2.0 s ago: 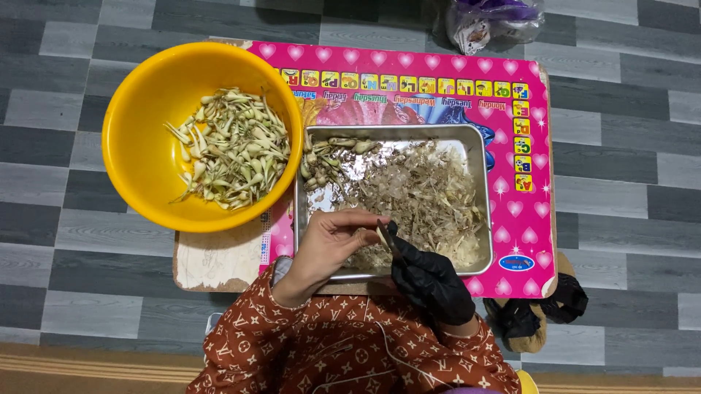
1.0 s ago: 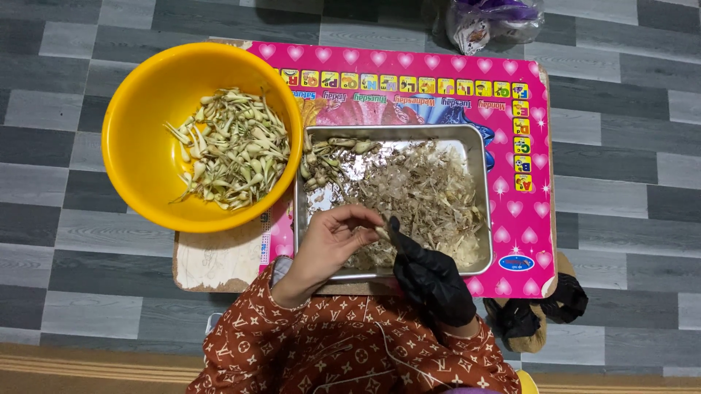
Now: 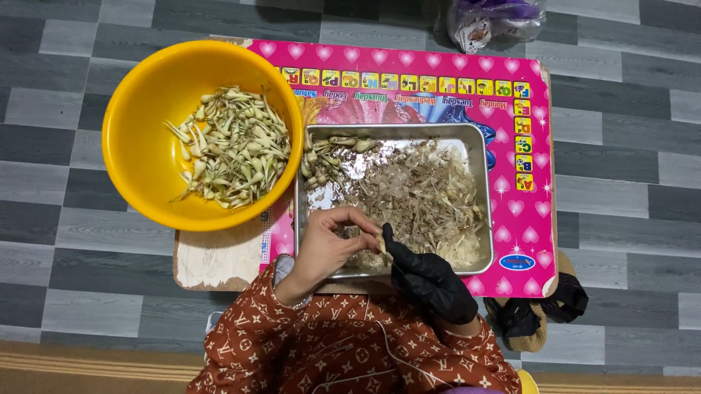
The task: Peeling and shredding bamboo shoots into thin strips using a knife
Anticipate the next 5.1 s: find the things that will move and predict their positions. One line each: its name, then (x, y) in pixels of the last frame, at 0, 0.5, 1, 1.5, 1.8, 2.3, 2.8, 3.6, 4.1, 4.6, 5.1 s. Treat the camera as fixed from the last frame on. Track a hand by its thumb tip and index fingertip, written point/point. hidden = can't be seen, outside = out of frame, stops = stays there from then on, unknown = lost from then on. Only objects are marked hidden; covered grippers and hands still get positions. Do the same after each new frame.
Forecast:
small dark-bladed knife: (386, 253) (370, 259) (374, 258) (386, 254) (384, 251) (390, 247) (387, 243) (390, 234) (392, 232) (393, 232) (397, 228)
small pale shoot bulb: (380, 240) (381, 241) (380, 239) (381, 236) (380, 236) (377, 231) (377, 231) (379, 229) (386, 236) (385, 228) (387, 227)
left hand: (383, 242)/(377, 232) (384, 238)/(380, 236) (381, 235)/(378, 233) (380, 232)/(380, 232) (378, 231)/(378, 228) (373, 230)/(372, 224) (373, 231)/(372, 225) (378, 229)/(383, 218) (393, 248)/(388, 202) (390, 248)/(384, 199) (386, 245)/(389, 214)
right hand: (400, 273)/(385, 239) (397, 277)/(383, 247) (396, 281)/(383, 250) (404, 275)/(386, 245) (403, 278)/(386, 243) (403, 274)/(385, 234) (402, 270)/(384, 230) (406, 266)/(388, 237) (406, 262)/(395, 237) (405, 263)/(394, 237) (412, 259)/(399, 230)

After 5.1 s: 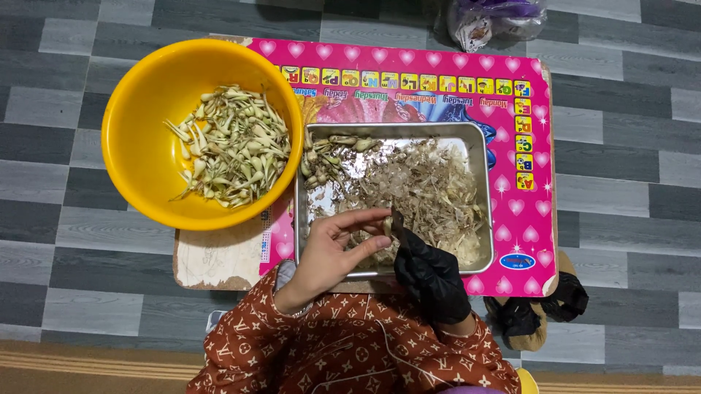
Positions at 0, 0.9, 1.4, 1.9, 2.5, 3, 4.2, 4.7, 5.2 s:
small dark-bladed knife: (398, 228) (414, 210) (391, 234) (391, 233) (400, 223) (393, 232) (407, 223) (388, 232) (405, 219)
right hand: (412, 259)/(400, 230) (422, 246)/(412, 216) (406, 266)/(396, 236) (406, 262)/(395, 236) (411, 257)/(395, 230) (411, 262)/(399, 231) (416, 251)/(404, 221) (402, 263)/(399, 239) (408, 251)/(404, 229)

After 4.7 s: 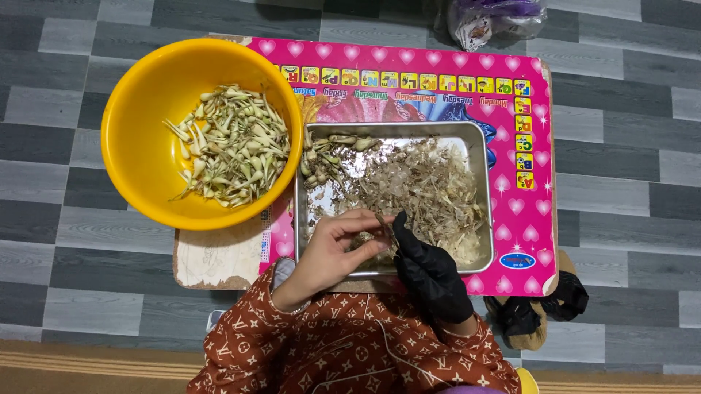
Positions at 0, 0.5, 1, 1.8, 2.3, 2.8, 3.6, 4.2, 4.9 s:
small dark-bladed knife: (388, 231) (405, 218) (409, 226) (396, 229) (389, 231) (396, 230) (393, 234) (391, 235) (386, 227)
left hand: (382, 246)/(389, 223) (382, 240)/(388, 222) (377, 232)/(379, 215) (380, 236)/(378, 218) (381, 241)/(377, 223) (379, 235)/(381, 221) (381, 238)/(387, 222) (383, 245)/(390, 226) (382, 245)/(388, 226)
right hand: (401, 262)/(399, 238) (408, 250)/(403, 228) (410, 259)/(403, 228) (407, 264)/(401, 213) (405, 263)/(397, 220) (412, 262)/(396, 235) stops

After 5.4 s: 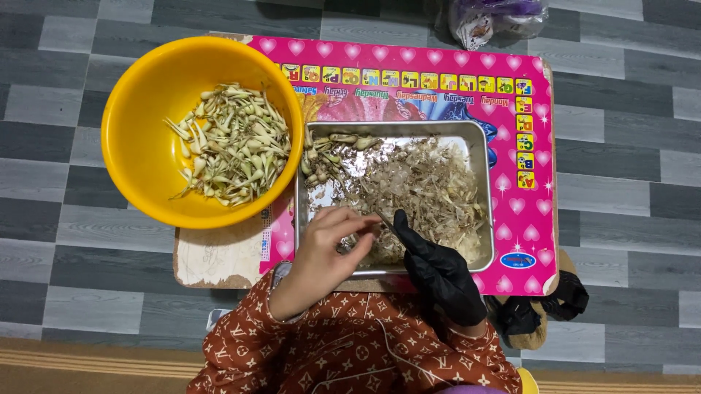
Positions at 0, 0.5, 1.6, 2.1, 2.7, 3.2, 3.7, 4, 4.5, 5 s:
small dark-bladed knife: (389, 227) (417, 222) (385, 244) (388, 238) (380, 232) (393, 228) (388, 233) (390, 229) (410, 216) (383, 230)
small pale shoot bulb: (378, 228) (364, 216) (380, 235) (382, 234) (378, 231) (388, 228) (384, 230) stops
left hand: (372, 239)/(377, 224) (359, 225)/(368, 211) (376, 238)/(375, 227) (376, 239)/(377, 227) (374, 241)/(375, 231) (380, 234)/(384, 225) (380, 235)/(381, 222) (379, 235)/(382, 223) (382, 238)/(386, 228) (380, 241)/(383, 233)
right hand: (415, 260)/(403, 236) (423, 247)/(412, 224) (400, 267)/(389, 245) (396, 263)/(387, 242) (393, 261)/(385, 236) (404, 257)/(394, 230) (397, 263)/(387, 239) (397, 259)/(394, 239) (406, 241)/(401, 216) (398, 265)/(390, 239)

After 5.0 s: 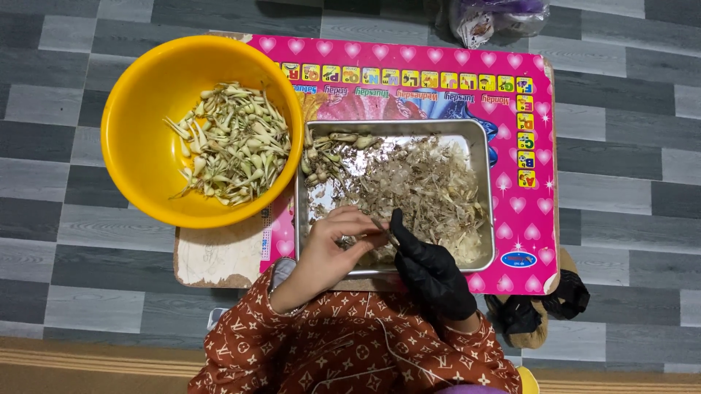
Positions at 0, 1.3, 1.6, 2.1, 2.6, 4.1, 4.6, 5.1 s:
small dark-bladed knife: (383, 230) (390, 242) (390, 238) (391, 228) (390, 234) (409, 214) (379, 228) (379, 229)
small pale shoot bulb: (384, 234) (384, 232) (383, 232) (385, 228) (386, 227) (380, 221) (380, 238) (383, 238)
left hand: (380, 241)/(383, 232) (380, 238)/(381, 223) (380, 237)/(382, 223) (379, 233)/(384, 217) (379, 236)/(387, 220) (379, 227)/(390, 211) (383, 241)/(390, 237) (383, 242)/(390, 238)
right hand: (399, 265)/(390, 238) (394, 263)/(385, 239) (398, 261)/(387, 237) (404, 257)/(390, 229) (403, 261)/(391, 235) (414, 243)/(411, 215) (388, 257)/(384, 230) (387, 256)/(386, 233)

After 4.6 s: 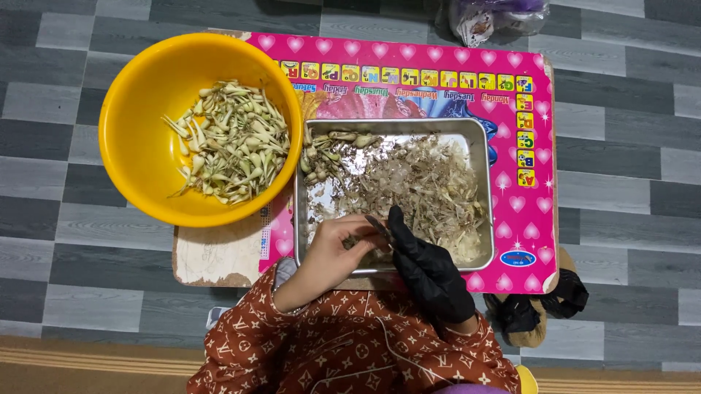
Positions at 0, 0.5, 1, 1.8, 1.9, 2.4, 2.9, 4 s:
small dark-bladed knife: (379, 228) (379, 228) (370, 216) (377, 225) (377, 224) (415, 214) (377, 225) (386, 218)
left hand: (383, 240)/(390, 236) (383, 241)/(390, 237) (381, 236)/(382, 230) (380, 235)/(388, 230) (379, 235)/(388, 234) (382, 232)/(394, 230) (376, 236)/(378, 257) (382, 239)/(387, 235)
right hand: (388, 257)/(384, 229) (387, 255)/(386, 232) (382, 252)/(381, 225) (391, 256)/(390, 228) (385, 254)/(386, 228) (417, 239)/(416, 212) (389, 258)/(388, 232) (404, 251)/(398, 215)

